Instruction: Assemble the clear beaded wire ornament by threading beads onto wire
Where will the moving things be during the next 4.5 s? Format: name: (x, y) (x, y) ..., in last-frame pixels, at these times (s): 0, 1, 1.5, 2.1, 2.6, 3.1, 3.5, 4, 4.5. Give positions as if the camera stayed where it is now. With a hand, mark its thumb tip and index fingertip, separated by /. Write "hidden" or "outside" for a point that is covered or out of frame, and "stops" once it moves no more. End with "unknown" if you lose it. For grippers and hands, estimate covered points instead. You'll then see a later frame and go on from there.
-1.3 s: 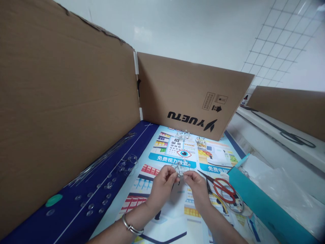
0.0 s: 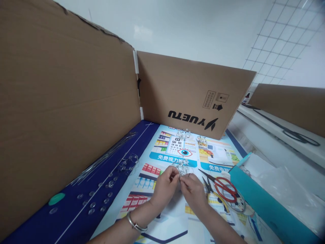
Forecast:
clear beaded wire ornament: (182, 169) (183, 170) (181, 173) (184, 172) (185, 176) stops
left hand: (177, 175)/(179, 175) (180, 177)/(179, 178) (175, 171)/(175, 173) (184, 178)/(180, 178) (185, 182)/(188, 168) (179, 177)/(185, 164) (179, 176)/(181, 161) (181, 177)/(183, 165) (181, 186)/(185, 167)
right hand: (184, 181)/(179, 181) (183, 182)/(182, 182) (185, 181)/(186, 186) (186, 182)/(187, 185) (187, 182)/(186, 185) (182, 188)/(181, 196) (180, 189)/(177, 195) (184, 186)/(182, 190) (188, 185)/(187, 192)

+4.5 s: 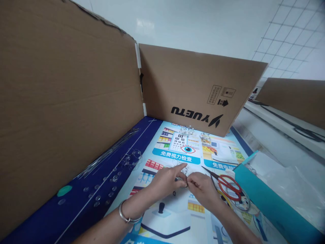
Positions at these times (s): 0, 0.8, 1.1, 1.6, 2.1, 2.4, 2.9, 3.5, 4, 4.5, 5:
clear beaded wire ornament: (186, 174) (180, 167) (179, 169) (185, 169) (188, 170) (187, 170) (187, 170) (187, 171) (187, 170) (187, 168) (183, 167)
left hand: (184, 183)/(189, 164) (180, 183)/(187, 179) (182, 185)/(188, 186) (186, 179)/(185, 172) (188, 182)/(187, 179) (189, 179)/(182, 174) (186, 178)/(182, 173) (184, 172)/(179, 170) (184, 173)/(180, 172) (187, 187)/(183, 182) (186, 189)/(186, 187)
right hand: (191, 182)/(190, 189) (189, 182)/(189, 186) (191, 186)/(188, 187) (186, 184)/(186, 181) (186, 187)/(185, 186) (187, 186)/(186, 185) (185, 184)/(184, 187) (186, 181)/(185, 186) (186, 182)/(183, 186) (188, 180)/(182, 179) (186, 191)/(183, 189)

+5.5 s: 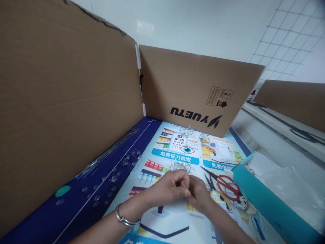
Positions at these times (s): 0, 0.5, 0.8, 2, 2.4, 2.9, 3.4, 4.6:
left hand: (189, 192)/(186, 191) (184, 180)/(183, 178) (187, 186)/(184, 184) (176, 175)/(181, 174) (177, 175)/(180, 175) (178, 174)/(179, 177) (178, 168)/(178, 167) (175, 169)/(175, 169)
right hand: (184, 190)/(183, 191) (185, 186)/(182, 178) (187, 185)/(185, 188) (184, 186)/(179, 186) (184, 186)/(178, 186) (184, 186)/(178, 186) (185, 185)/(181, 174) (189, 179)/(184, 172)

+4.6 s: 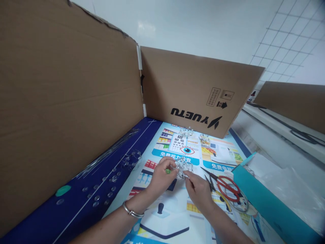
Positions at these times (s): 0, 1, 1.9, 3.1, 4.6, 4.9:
left hand: (175, 170)/(176, 169) (174, 170)/(178, 165) (177, 171)/(180, 169) stops
right hand: (189, 179)/(184, 172) (187, 182)/(186, 168) stops

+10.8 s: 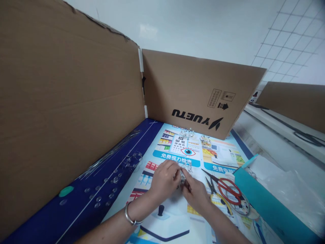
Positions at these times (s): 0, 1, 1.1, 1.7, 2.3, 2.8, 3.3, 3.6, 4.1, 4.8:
clear beaded wire ornament: (184, 174) (185, 174) (185, 173) (186, 175) (181, 173) (183, 173) (184, 174) (185, 173) (179, 173) (177, 170)
left hand: (177, 170)/(181, 171) (179, 172)/(182, 174) (178, 173)/(182, 175) (178, 173)/(182, 174) (170, 161)/(173, 164) (174, 170)/(179, 170) (174, 169)/(178, 170) (180, 174)/(183, 171) (177, 170)/(179, 172) (174, 167)/(172, 170)
right hand: (187, 187)/(183, 169) (188, 161)/(188, 166) (188, 161)/(190, 168) (189, 166)/(187, 169) (192, 166)/(189, 169) (192, 168)/(191, 169) (191, 167)/(191, 169) (189, 166)/(189, 170) (185, 169)/(185, 172) (185, 168)/(183, 171)

